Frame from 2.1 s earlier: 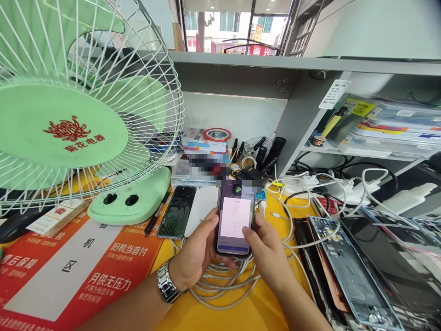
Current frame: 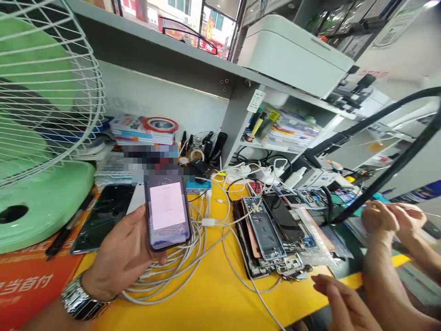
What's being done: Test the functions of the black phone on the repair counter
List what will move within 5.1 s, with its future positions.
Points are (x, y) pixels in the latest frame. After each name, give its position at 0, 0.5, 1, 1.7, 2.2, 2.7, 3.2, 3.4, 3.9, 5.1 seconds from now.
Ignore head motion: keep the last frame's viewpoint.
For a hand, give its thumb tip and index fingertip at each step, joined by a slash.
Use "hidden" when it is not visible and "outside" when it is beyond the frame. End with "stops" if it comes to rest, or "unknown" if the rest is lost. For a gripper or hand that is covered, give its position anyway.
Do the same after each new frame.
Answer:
black smartphone: (167, 208) (173, 217) (172, 216) (158, 209) (155, 207) (160, 209) (166, 214) (168, 215) stops
white charging cable: (254, 285) (244, 300) (233, 318) (197, 267) (174, 252) (178, 251) (173, 260) (171, 264) (173, 264) (182, 259)
left hand: (152, 208)/(172, 199) (156, 216)/(180, 207) (152, 207)/(185, 199) (134, 197)/(174, 192) (130, 196)/(170, 187) (136, 199)/(175, 193) (143, 204)/(184, 201) (146, 204)/(186, 203) (149, 205)/(188, 205) (146, 206)/(187, 201)

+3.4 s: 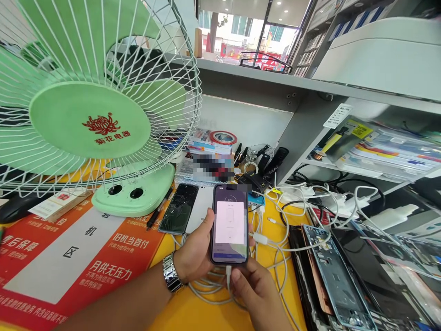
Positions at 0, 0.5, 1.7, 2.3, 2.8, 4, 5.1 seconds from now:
black smartphone: (230, 223) (232, 227) (232, 226) (233, 228) (233, 228) stops
white charging cable: (229, 272) (230, 274) (235, 271) (237, 274) (237, 274) (238, 276) (237, 277)
left hand: (214, 208)/(246, 217) (216, 210)/(247, 219) (214, 210)/(248, 215) (213, 212)/(249, 219) (216, 212)/(248, 217) (237, 243)/(247, 218) (225, 256)/(243, 213)
right hand: (232, 267)/(224, 272) (231, 271)/(224, 263) (229, 273)/(233, 286) (235, 272)/(238, 287) (235, 272)/(237, 287) (235, 275)/(237, 287) (234, 277)/(235, 290)

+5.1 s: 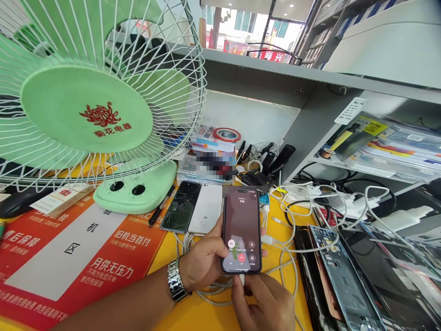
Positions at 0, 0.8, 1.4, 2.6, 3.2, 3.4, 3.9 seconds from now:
left hand: (230, 257)/(248, 212) (231, 259)/(247, 213) (236, 266)/(248, 214) (249, 264)/(254, 225) (248, 264)/(253, 228) (248, 264)/(253, 226) (251, 264)/(251, 223)

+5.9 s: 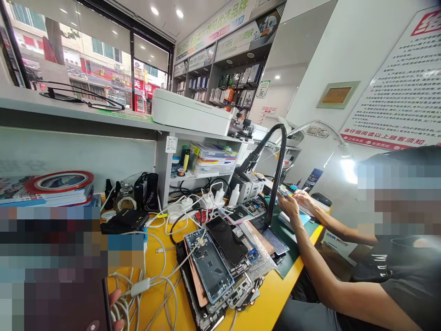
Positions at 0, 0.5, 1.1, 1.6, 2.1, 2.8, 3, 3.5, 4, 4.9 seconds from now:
black smartphone: hidden hidden (68, 319) (51, 329) (59, 326) (56, 328) (57, 327) (61, 326) (63, 325) (57, 328)

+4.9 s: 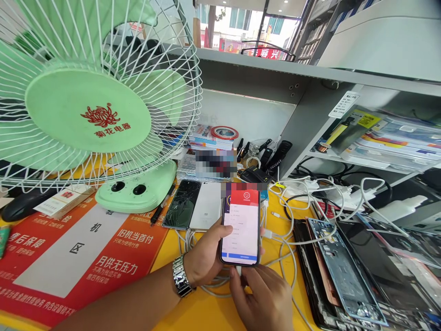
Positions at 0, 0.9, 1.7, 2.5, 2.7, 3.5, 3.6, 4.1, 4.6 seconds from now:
white charging cable: (238, 270) (242, 270) (234, 282) (281, 278) (281, 278) (281, 278) (281, 278) hidden hidden
left hand: (234, 226)/(250, 213) (231, 257)/(251, 214) (234, 226)/(247, 208) (238, 231)/(247, 211) (240, 232)/(249, 214) (237, 251)/(252, 220) (238, 254)/(255, 221) (252, 272)/(259, 226) (245, 262)/(253, 223)
right hand: (235, 270)/(239, 283) (239, 267)/(241, 283) (235, 280)/(241, 290) unknown

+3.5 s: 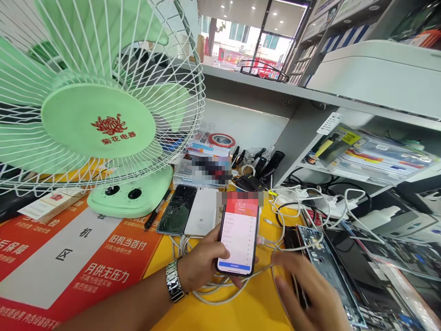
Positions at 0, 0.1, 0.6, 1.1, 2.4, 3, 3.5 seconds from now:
black smartphone: (238, 234) (239, 237) (241, 233) (241, 231) (246, 242) (234, 227) (237, 231)
left hand: (232, 257)/(247, 227) (233, 261)/(249, 228) (246, 277)/(253, 233) (239, 269)/(247, 230) (235, 239)/(245, 230) (219, 217)/(242, 223) (224, 221)/(242, 222)
right hand: (273, 261)/(267, 245) (270, 231)/(266, 216) (274, 185)/(250, 188) (268, 185)/(246, 190) (253, 213)/(258, 209) (247, 228)/(242, 204) (258, 219)/(250, 204)

